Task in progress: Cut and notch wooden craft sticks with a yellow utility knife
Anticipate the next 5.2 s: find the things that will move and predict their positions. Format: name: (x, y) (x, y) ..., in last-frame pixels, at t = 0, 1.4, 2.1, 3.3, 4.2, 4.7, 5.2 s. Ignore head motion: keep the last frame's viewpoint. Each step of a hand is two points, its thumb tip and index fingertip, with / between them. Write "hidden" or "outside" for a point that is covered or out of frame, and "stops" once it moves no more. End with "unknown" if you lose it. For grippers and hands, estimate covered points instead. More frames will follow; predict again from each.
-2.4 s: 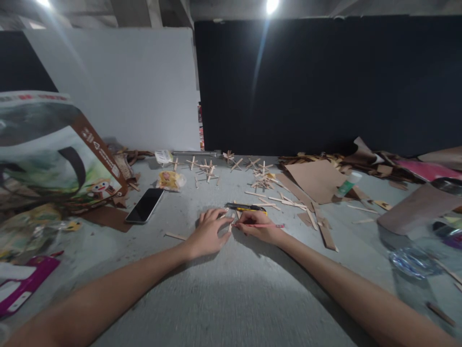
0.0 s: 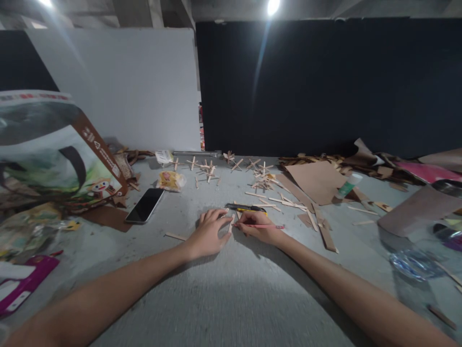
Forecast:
pink pencil: (260, 227) (262, 226) (262, 227) (262, 229) (255, 231) (226, 237) (222, 235)
wooden craft stick: (232, 225) (232, 222) (231, 222) (223, 214) (215, 202) (213, 200) (208, 198)
left hand: (229, 232)/(234, 221) (227, 232)/(232, 219) (229, 231)/(233, 221) (222, 225)/(224, 227) (212, 209)/(215, 210) (210, 208)/(211, 209) (208, 203)/(207, 206)
right hand: (235, 226)/(241, 230) (239, 215)/(242, 218) (241, 218)/(241, 219) (242, 220)/(240, 221) (241, 217)/(236, 211) (242, 224)/(224, 213) (248, 209)/(246, 204)

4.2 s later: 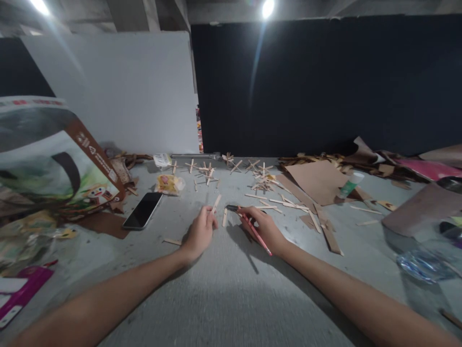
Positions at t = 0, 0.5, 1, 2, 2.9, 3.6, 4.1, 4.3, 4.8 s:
pink pencil: (256, 234) (227, 241) stops
yellow utility knife: (237, 208) (237, 208) (246, 211) (241, 206) (236, 209) stops
right hand: (242, 220)/(236, 214) (243, 227)/(224, 216) (249, 212)/(246, 207) (245, 218)/(240, 214) (241, 222)/(234, 216) stops

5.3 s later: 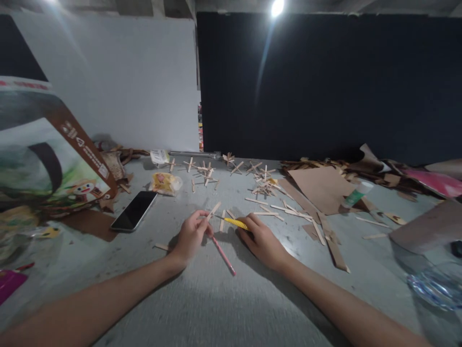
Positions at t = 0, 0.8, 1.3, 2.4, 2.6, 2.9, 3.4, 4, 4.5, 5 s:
right hand: (239, 229)/(233, 225) (239, 229)/(235, 226) (240, 229)/(238, 232) (241, 229)/(240, 233) (240, 229)/(239, 231) (240, 229)/(238, 232) (238, 228)/(236, 230) stops

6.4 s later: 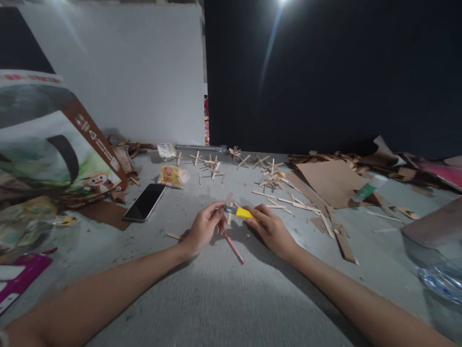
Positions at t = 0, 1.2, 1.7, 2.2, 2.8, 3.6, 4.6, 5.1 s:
right hand: (248, 218)/(239, 209) (247, 220)/(240, 212) (248, 220)/(240, 211) (248, 220)/(240, 210) (248, 221)/(241, 211) (247, 219)/(243, 211) (248, 218)/(243, 219) (251, 216)/(244, 216)

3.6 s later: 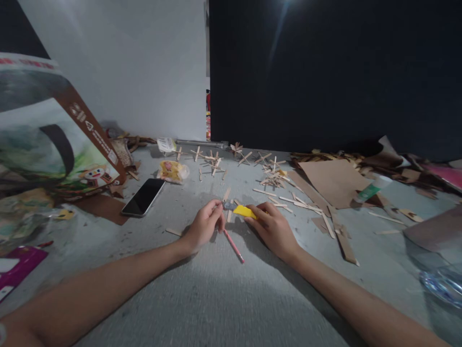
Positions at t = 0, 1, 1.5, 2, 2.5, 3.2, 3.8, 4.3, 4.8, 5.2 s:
yellow utility knife: (244, 211) (244, 211) (244, 210) (245, 210) (245, 210) (244, 209) (250, 203) (245, 210) stops
right hand: (247, 217)/(242, 208) (248, 216)/(242, 216) (251, 214)/(243, 214) (251, 213)/(244, 213) (251, 214)/(244, 215) (249, 215)/(243, 213) (256, 208)/(251, 212) (251, 212)/(248, 217) stops

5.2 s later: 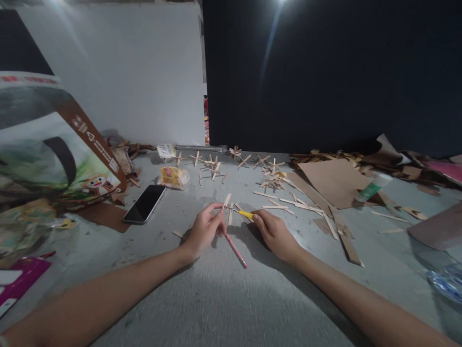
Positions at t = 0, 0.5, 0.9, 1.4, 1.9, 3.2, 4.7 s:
left hand: (227, 209)/(227, 210) (227, 208)/(226, 209) (227, 209)/(226, 208) (226, 207)/(226, 207) (225, 207)/(226, 201) (227, 209)/(229, 195) (233, 207)/(232, 194)
right hand: (252, 215)/(249, 223) (252, 215)/(249, 223) (253, 216)/(249, 223) (252, 215)/(250, 224) (250, 216)/(249, 225) (253, 218)/(248, 219) (251, 213)/(240, 208)

